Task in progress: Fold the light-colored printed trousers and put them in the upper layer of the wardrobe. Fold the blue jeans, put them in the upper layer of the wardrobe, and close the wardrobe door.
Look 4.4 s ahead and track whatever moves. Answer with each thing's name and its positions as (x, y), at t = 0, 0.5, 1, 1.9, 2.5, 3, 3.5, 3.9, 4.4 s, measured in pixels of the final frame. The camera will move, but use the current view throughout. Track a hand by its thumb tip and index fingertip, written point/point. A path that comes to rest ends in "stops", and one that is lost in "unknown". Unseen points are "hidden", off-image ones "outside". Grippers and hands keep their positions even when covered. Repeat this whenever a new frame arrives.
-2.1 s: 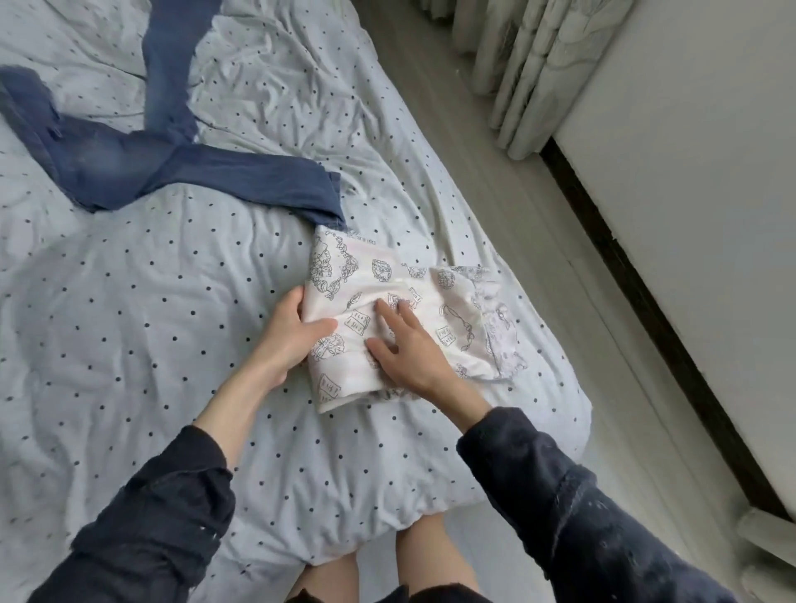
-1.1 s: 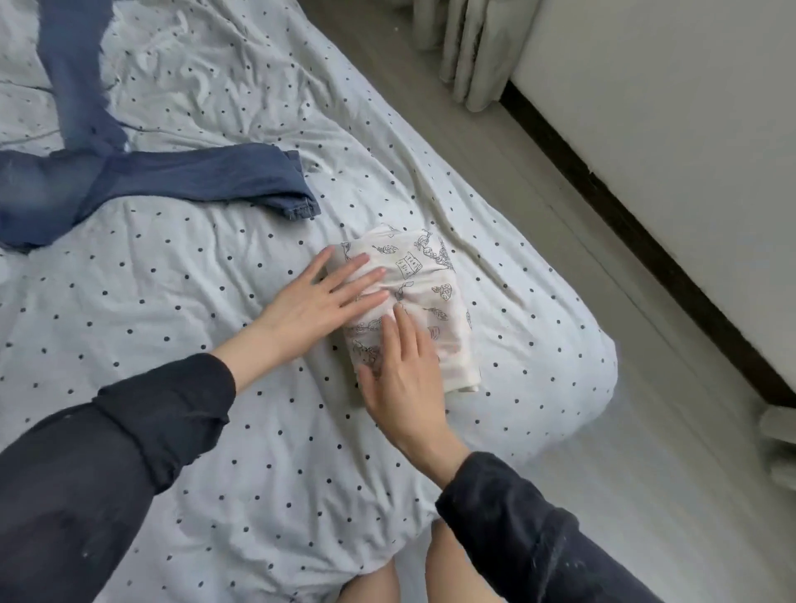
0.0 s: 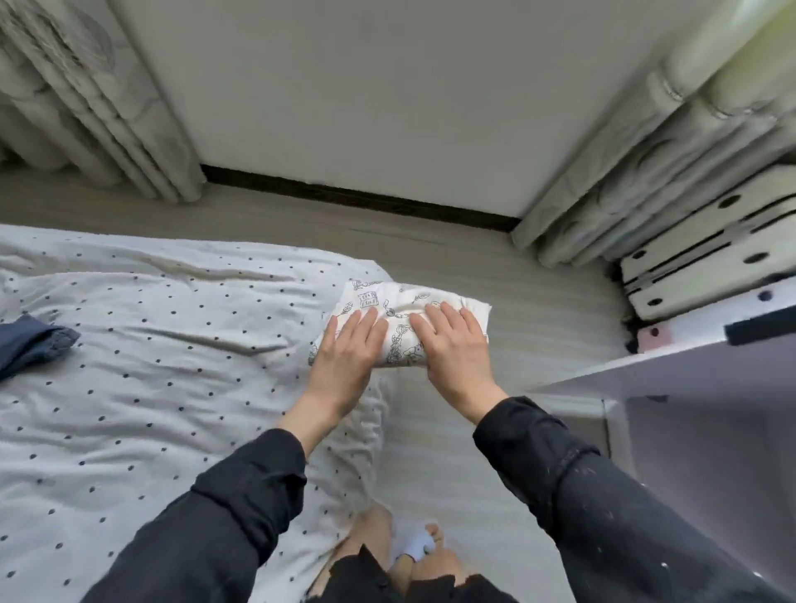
light-colored printed trousers: (400, 323) outside hidden hidden hidden hidden hidden hidden hidden
left hand: (355, 344)/(377, 321) (777, 454)/(794, 439) outside unknown
right hand: (441, 347)/(420, 327) outside outside unknown

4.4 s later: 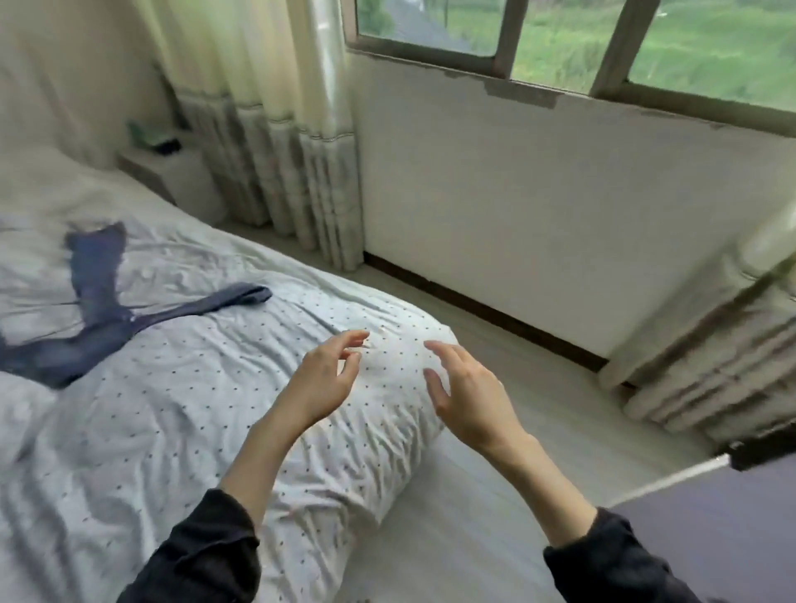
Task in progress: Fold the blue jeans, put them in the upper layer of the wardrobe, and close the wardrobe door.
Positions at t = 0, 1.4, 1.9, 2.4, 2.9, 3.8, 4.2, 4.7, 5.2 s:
blue jeans: (102, 336) (102, 336) (93, 326) (111, 322) (125, 347) (135, 340) (63, 336) outside outside
left hand: (357, 350)/(371, 333) (56, 389)/(48, 362) (38, 377)/(45, 369) (109, 357)/(116, 366) (55, 386)/(44, 369) (8, 421)/(4, 426) outside outside outside
right hand: (422, 364)/(421, 332) (112, 355)/(110, 338) (122, 336)/(117, 328) (108, 328)/(117, 299) (131, 342)/(116, 317) (102, 399)/(93, 381) (20, 356)/(3, 313) outside outside

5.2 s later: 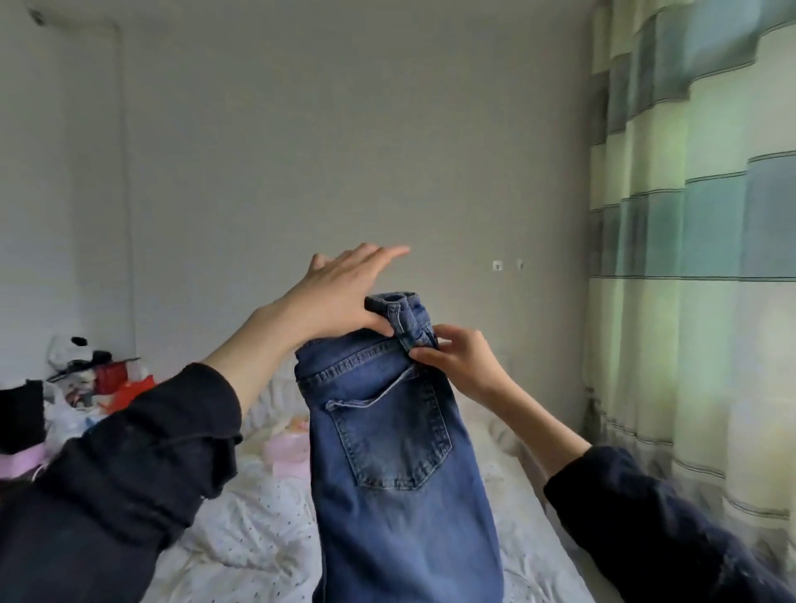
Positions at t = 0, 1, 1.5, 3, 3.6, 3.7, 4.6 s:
blue jeans: (404, 472) outside (539, 431) outside outside outside outside
left hand: (394, 326)/(408, 248) (157, 451)/(177, 424) (390, 383)/(373, 355) outside outside outside outside
right hand: (409, 353)/(413, 344) (365, 557)/(366, 556) (577, 377)/(570, 376) outside outside outside outside

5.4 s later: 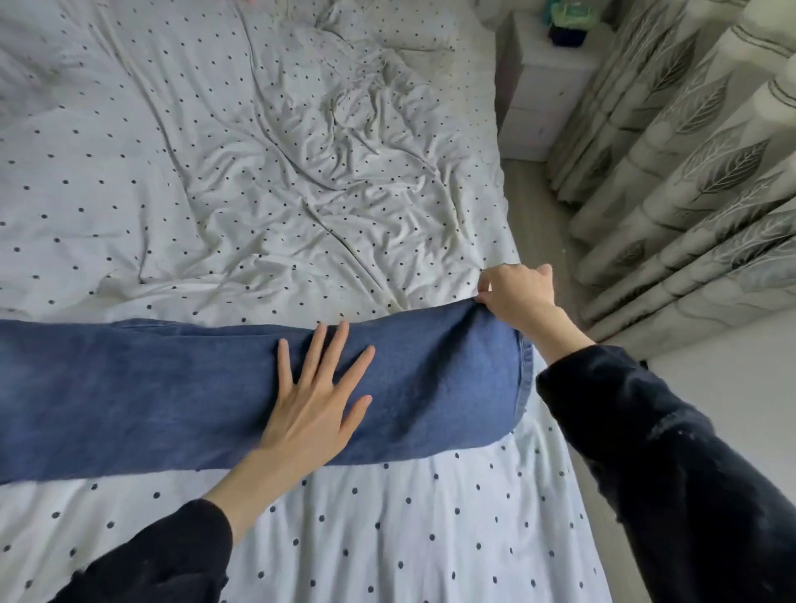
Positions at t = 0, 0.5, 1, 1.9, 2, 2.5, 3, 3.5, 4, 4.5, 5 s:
blue jeans: (236, 398) (241, 399) (250, 393) (236, 396) (238, 398) (240, 392) (257, 387) (281, 382) (268, 401) (202, 390) (202, 390)
left hand: (362, 393)/(361, 346) (365, 394)/(355, 359) (375, 386)/(370, 349) (368, 394)/(362, 362) (370, 396)/(363, 364) (389, 386)/(380, 355) (390, 390)/(378, 362) (421, 401)/(410, 355) (429, 419)/(422, 392) (287, 394)/(283, 353) (55, 427)/(65, 380)
right hand: (482, 289)/(481, 285) (479, 352)/(492, 368) (497, 312)/(508, 303) (471, 331)/(478, 331) (475, 331)/(484, 327) (475, 301)/(483, 307) (490, 363)/(491, 385) (511, 401)/(529, 406) (521, 446)/(533, 443) (336, 412)/(348, 372) (172, 431)/(201, 382)

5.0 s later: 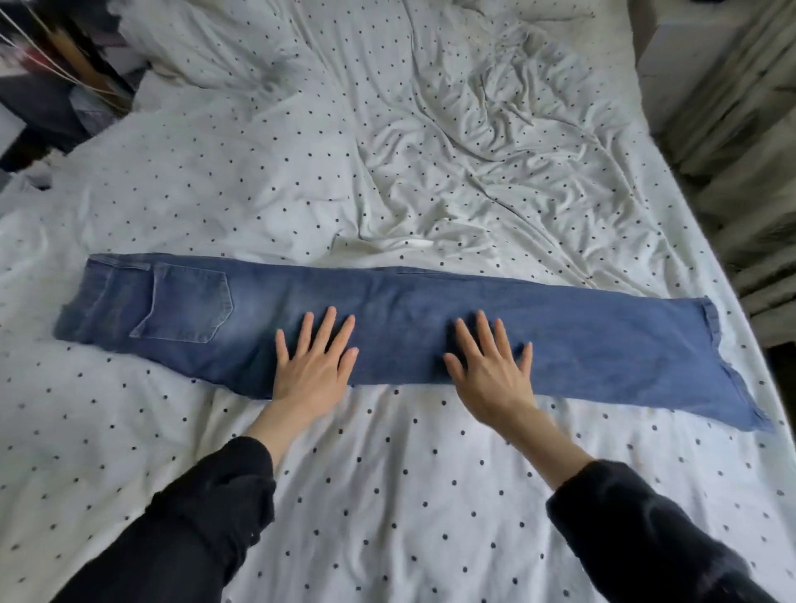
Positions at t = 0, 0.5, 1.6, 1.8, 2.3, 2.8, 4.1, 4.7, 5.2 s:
blue jeans: (404, 333) (404, 333) (431, 337) (457, 341) (443, 345) (434, 334) (483, 341) (542, 332) (540, 345)
left hand: (352, 343)/(348, 309) (77, 308)/(59, 291) (268, 289)/(270, 275) (289, 318)/(305, 311) (245, 301)/(250, 313) (241, 270)/(236, 272) (421, 301)/(412, 301) (639, 232)/(615, 245) (569, 317)/(539, 327)
right hand: (448, 350)/(457, 314) (147, 344)/(176, 322) (314, 252)/(308, 258) (325, 297)/(351, 284) (267, 319)/(299, 285) (306, 321)/(318, 279) (475, 347)/(494, 301) (676, 264)/(628, 280) (650, 325)/(650, 317)

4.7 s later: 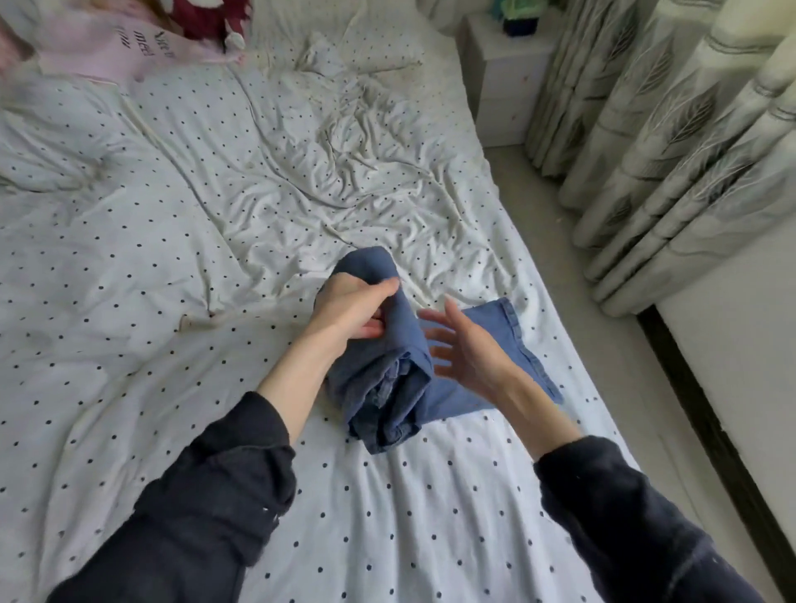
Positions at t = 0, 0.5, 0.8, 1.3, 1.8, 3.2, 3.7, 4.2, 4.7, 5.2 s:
blue jeans: (410, 361) (435, 363) (424, 360) (291, 416) (424, 443) (448, 453) (521, 579) hidden hidden hidden
left hand: (397, 283)/(386, 295) (391, 356)/(379, 366) (395, 344)/(376, 354) (285, 394)/(223, 365) (394, 477)/(410, 430) (375, 462)/(410, 461) (457, 544)/(484, 560) unknown
right hand: (442, 300)/(414, 319) (461, 347)/(472, 335) (462, 344)/(463, 335) (326, 447)/(321, 438) (477, 398)/(485, 397) (394, 559)/(436, 505) outside unknown

